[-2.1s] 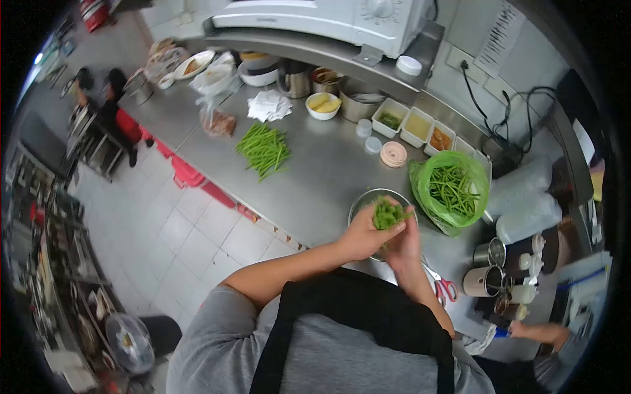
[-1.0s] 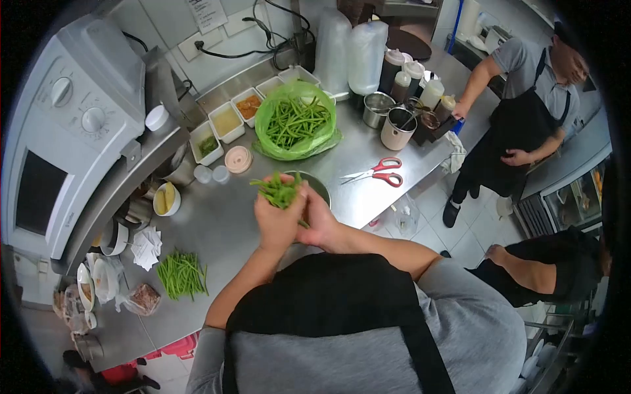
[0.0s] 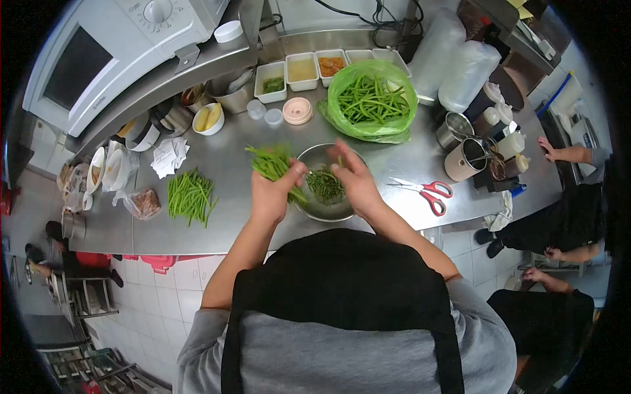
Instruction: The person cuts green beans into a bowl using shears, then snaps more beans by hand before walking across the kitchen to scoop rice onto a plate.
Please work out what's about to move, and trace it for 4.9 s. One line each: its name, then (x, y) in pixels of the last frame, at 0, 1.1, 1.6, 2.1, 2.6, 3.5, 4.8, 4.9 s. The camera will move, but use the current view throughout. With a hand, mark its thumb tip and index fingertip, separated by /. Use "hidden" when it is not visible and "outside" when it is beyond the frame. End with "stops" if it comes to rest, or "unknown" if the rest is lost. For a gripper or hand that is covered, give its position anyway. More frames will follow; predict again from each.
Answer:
bunch of green beans: (277, 169) (327, 197) (297, 206) (253, 211) (252, 184) (341, 170) (276, 197) (289, 187)
left hand: (301, 168)/(290, 160) (327, 186)/(322, 151) (308, 206)/(311, 193) (255, 210)/(264, 201) (257, 186)/(271, 176) (350, 173)/(353, 160) (277, 190)/(284, 199) (290, 179)/(298, 187)
right hand: (339, 158)/(334, 146) (325, 139)/(327, 137) (402, 188)/(400, 172) (443, 206)/(450, 194) unknown

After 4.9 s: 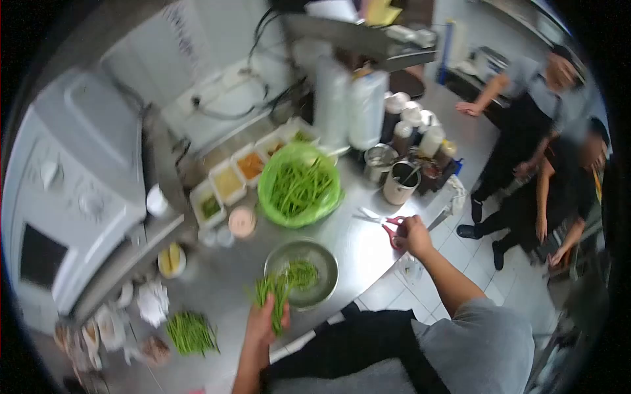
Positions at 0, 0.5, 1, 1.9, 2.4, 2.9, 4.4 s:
bunch of green beans: (271, 297) (282, 281) (281, 296) (282, 290) (275, 292) (284, 291) (283, 291)
red-handled kitchen shears: (386, 225) (391, 232) (349, 279) (342, 272) (345, 262) (336, 277) (345, 280)
left hand: (269, 292)/(278, 293) (287, 273)/(288, 271) (295, 290)/(292, 291) (291, 285)/(295, 286) (286, 286)/(285, 284) (296, 287)/(293, 287) (292, 289)/(290, 285)
right hand: (400, 239)/(403, 224) (405, 243)/(405, 238) (367, 291)/(367, 287) (359, 281)/(359, 278) (364, 276)/(364, 270) (352, 287)/(357, 284) (366, 291)/(369, 283)

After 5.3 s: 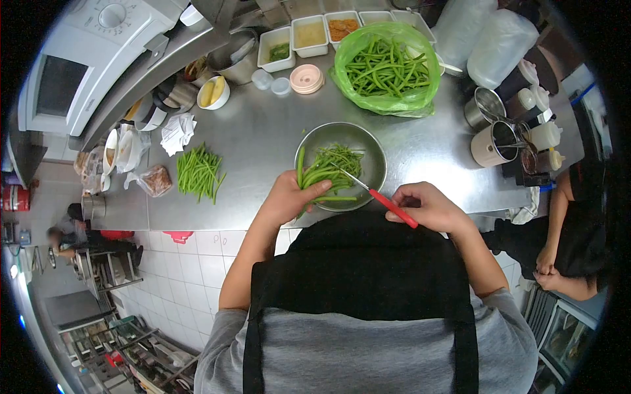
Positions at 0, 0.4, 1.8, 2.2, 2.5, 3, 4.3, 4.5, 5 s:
bunch of green beans: (319, 178) (323, 173) (332, 166) (331, 168) (331, 170) (303, 168) (313, 174) (309, 173) (305, 183)
red-handled kitchen shears: (376, 194) (377, 193) (371, 184) (388, 186) (378, 185) (425, 171) (445, 163) stops
left hand: (328, 183)/(326, 189) (332, 178)/(328, 181) (332, 182)/(317, 171) (331, 183)/(315, 175) (333, 186)/(318, 177) (317, 186)/(306, 159) (346, 183)/(335, 156) (344, 184)/(332, 154) (336, 191)/(327, 162)
right hand: (389, 219)/(396, 213) (392, 209)/(397, 210) (381, 211)/(393, 209) (399, 214)/(406, 211) (389, 212)/(399, 212) (438, 199)/(441, 193) (352, 194)/(346, 189) (347, 190)/(337, 179) (338, 199)/(332, 193)

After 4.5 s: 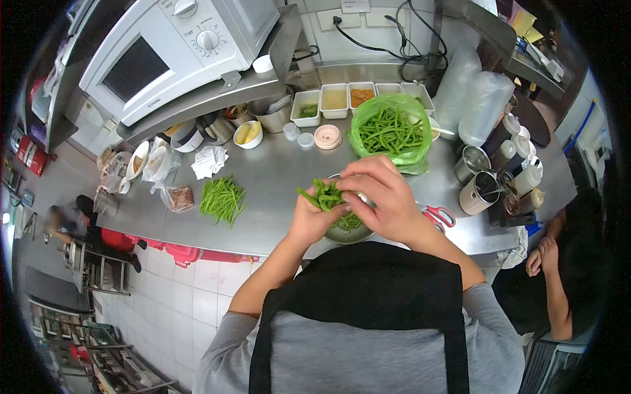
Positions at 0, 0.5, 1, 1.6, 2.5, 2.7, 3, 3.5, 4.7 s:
bunch of green beans: (324, 196) (321, 201) (325, 201) (307, 205) (321, 187) (309, 183) (302, 185) (272, 199) (291, 242)
left hand: (349, 207)/(342, 184) (343, 211)/(339, 188) (345, 215)/(342, 199) (324, 220)/(322, 212) (340, 203)/(336, 196) (332, 194)/(326, 188) (327, 188)/(320, 186) (280, 207)/(271, 193) (303, 243)/(304, 243)
right hand: (351, 197)/(346, 184) (345, 203)/(342, 193) (346, 203)/(344, 191) (393, 188)/(396, 181) (360, 178)/(360, 176) (359, 195)/(359, 191) (348, 204)/(347, 199) (347, 200)/(347, 205) (357, 247)/(354, 227)

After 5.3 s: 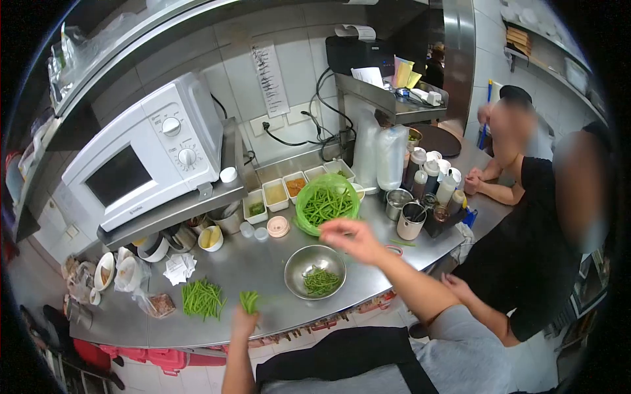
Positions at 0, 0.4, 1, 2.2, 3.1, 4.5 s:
bunch of green beans: (248, 302) (250, 282) (255, 287) (275, 272) (293, 252) (304, 251)
left hand: (260, 313)/(252, 305) (252, 293)/(241, 281) (252, 295)/(248, 290) (282, 262)/(278, 256) (299, 244)/(288, 237) (316, 251)/(296, 234)
right hand: (328, 237)/(320, 229) (372, 86)/(370, 85) (359, 95)/(356, 85) (299, 246)/(286, 256) (308, 247)/(294, 250) (313, 251)/(302, 247)

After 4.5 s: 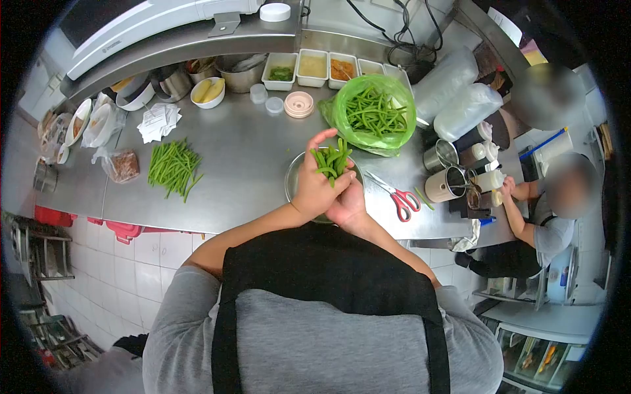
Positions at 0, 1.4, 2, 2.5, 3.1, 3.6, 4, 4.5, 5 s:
bunch of green beans: (332, 163) (347, 175) (352, 198) (332, 194) (335, 205) (270, 199) (235, 217) (200, 251) (188, 261)
single green bean: (424, 199) (424, 199) (424, 199) (424, 199) (424, 199) (423, 200) (423, 196) (267, 177) (196, 182)
left hand: (351, 174)/(336, 137) (371, 186)/(364, 160) (371, 211)/(363, 196) (341, 227)/(339, 167) (348, 212)/(349, 207) (281, 197)/(286, 189) (240, 217)/(244, 214) (211, 252)/(211, 243) (194, 258)/(199, 250)
right hand: (341, 165)/(328, 153) (362, 171)/(346, 159) (379, 167)/(340, 156) (315, 192)/(324, 181) (367, 178)/(358, 162) (434, 217)/(437, 214) (430, 212)/(432, 211) (283, 185)/(281, 177) (234, 127)/(231, 117)

